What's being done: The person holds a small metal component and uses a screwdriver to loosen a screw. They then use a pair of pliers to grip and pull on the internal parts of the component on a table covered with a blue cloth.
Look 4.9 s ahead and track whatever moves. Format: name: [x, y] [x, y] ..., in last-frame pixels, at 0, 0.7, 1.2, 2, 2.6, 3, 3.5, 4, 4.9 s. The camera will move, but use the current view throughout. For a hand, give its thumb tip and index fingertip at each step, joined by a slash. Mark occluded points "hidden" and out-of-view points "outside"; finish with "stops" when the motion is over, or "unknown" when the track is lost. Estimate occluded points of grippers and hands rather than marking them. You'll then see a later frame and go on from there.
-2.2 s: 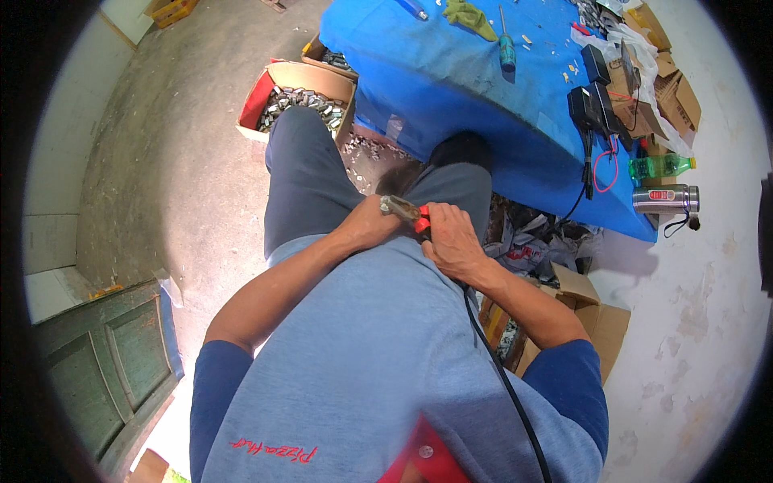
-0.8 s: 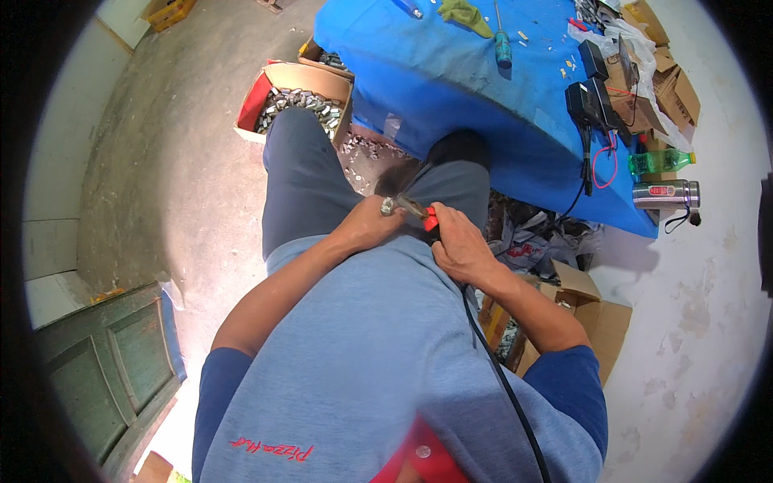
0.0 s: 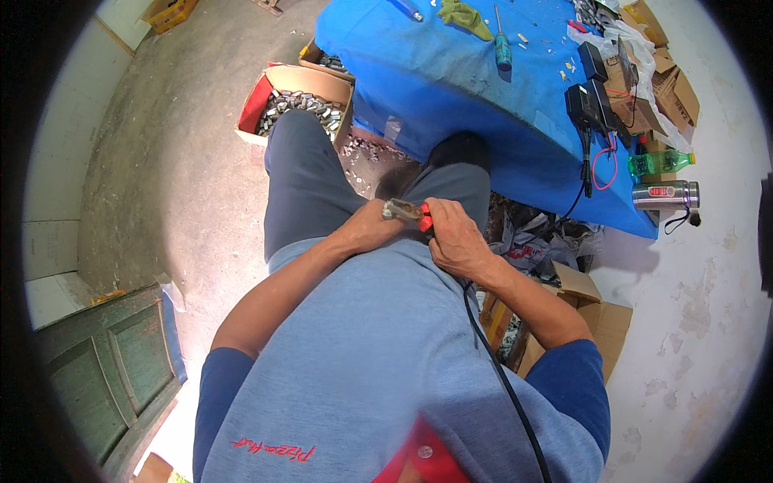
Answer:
red-handled pliers: [420, 215] [417, 215] [426, 216] [416, 216] [410, 222] [421, 198] [420, 192] [424, 212] [413, 209]
left hand: [402, 221]/[406, 222] [410, 221]/[416, 220] [404, 219]/[404, 224] [406, 224]/[415, 221] [414, 231]/[407, 237] [419, 233]/[416, 233] [415, 227]/[408, 232] [399, 204]/[392, 213] [391, 203]/[392, 203]
right hand: [439, 235]/[430, 201] [430, 230]/[424, 210] [437, 232]/[429, 208] [431, 231]/[422, 204] [420, 231]/[410, 208] [406, 222]/[402, 204] [406, 213]/[409, 196] [436, 234]/[435, 215] [427, 232]/[425, 211]

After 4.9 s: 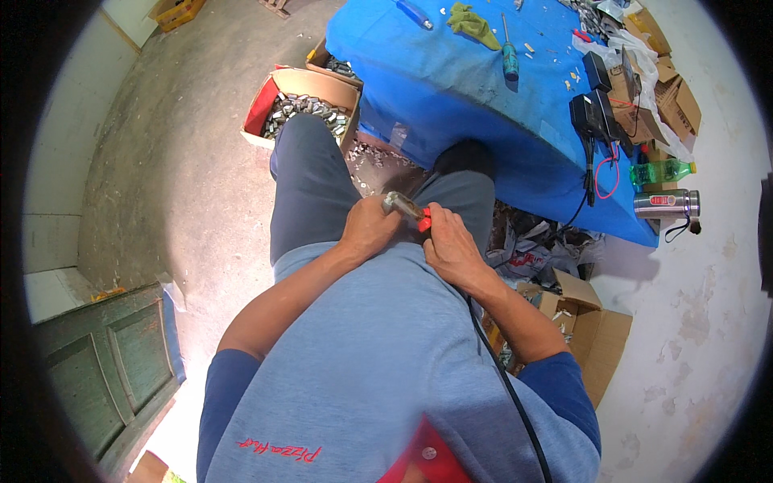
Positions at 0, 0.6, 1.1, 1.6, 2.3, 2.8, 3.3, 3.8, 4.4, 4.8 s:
small metal component: [388, 203] [387, 208] [385, 207] [383, 207] [375, 204] [372, 197] [375, 198] [379, 200] [381, 202] [380, 208]
left hand: [398, 209]/[398, 208] [394, 215]/[391, 214] [392, 214]/[390, 213] [394, 208]/[386, 213] [391, 205]/[392, 211] [391, 195]/[385, 214] [391, 200]/[389, 204] [392, 204]/[393, 206] [394, 208]/[392, 210] [394, 214]/[396, 216]
right hand: [433, 238]/[431, 217] [430, 237]/[429, 218] [431, 226]/[427, 209] [428, 222]/[423, 207] [428, 222]/[424, 209] [431, 223]/[427, 205] [425, 222]/[420, 204] [424, 221]/[419, 201] [424, 222]/[420, 206] [422, 222]/[418, 208]

